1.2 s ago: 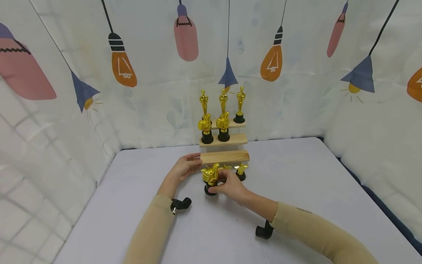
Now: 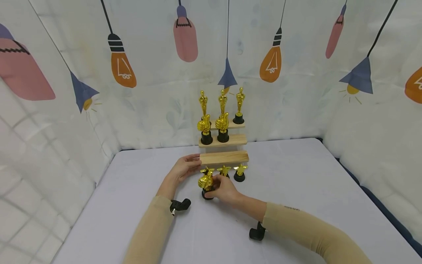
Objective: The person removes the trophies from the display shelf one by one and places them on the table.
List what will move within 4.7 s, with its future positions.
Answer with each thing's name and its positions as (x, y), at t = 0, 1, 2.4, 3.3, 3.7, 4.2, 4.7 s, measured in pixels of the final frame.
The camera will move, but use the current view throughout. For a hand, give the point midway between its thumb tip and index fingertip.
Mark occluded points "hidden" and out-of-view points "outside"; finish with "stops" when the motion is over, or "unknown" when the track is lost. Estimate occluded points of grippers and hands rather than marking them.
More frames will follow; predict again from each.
right hand: (200, 190) (201, 187) (218, 182) (227, 155) (228, 150) (227, 144) (225, 140)

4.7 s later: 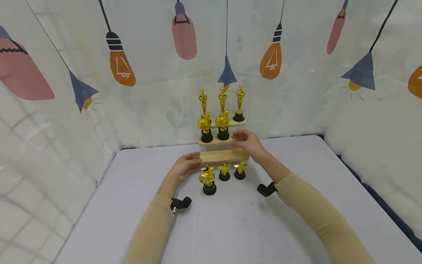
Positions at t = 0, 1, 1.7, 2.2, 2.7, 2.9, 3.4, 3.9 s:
right hand: (225, 138) (222, 133) (220, 129) (218, 129) (217, 130) stops

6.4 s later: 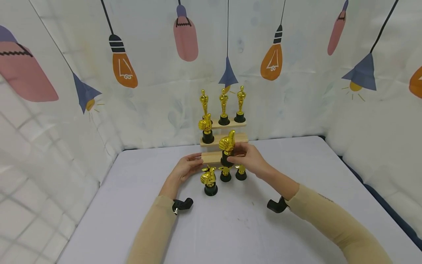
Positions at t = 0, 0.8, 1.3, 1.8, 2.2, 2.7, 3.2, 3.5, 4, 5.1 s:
gold thumbs-up trophy: (228, 148) (228, 159) (228, 169) (228, 174) (226, 178) (225, 181) stops
right hand: (222, 154) (223, 166) (223, 175) (223, 180) (221, 184) (222, 186) (221, 186) (221, 186) (226, 185) (235, 169)

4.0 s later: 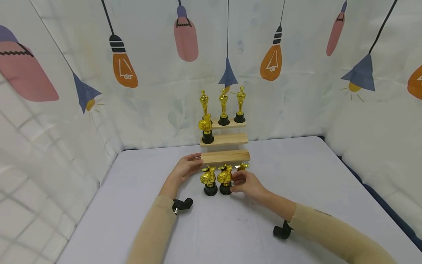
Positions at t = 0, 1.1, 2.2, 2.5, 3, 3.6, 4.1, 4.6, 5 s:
right hand: (225, 185) (235, 169) (225, 148) (221, 144) (215, 139) (209, 135) (205, 135) (202, 133) (202, 134)

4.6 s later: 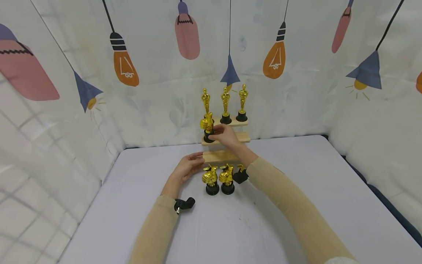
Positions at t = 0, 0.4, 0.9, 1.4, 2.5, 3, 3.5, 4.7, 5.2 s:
gold thumbs-up trophy: (208, 128) (207, 128) (209, 129) (210, 130) (219, 132) (224, 136) (230, 141) (245, 153) (249, 159)
right hand: (204, 132) (203, 133) (204, 133) (205, 134) (213, 136) (219, 142) (224, 148) (240, 160) (244, 167)

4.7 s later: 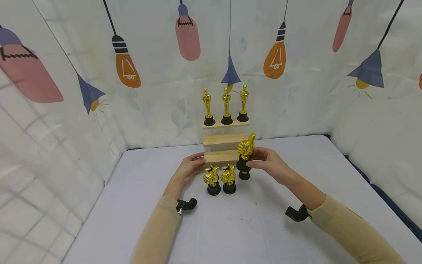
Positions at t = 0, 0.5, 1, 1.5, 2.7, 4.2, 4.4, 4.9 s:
gold thumbs-up trophy: (246, 153) (249, 159) (249, 168) (249, 172) (247, 178) stops
right hand: (240, 160) (245, 167) (245, 174) (245, 178) (244, 182) (252, 163) (254, 155) (253, 147)

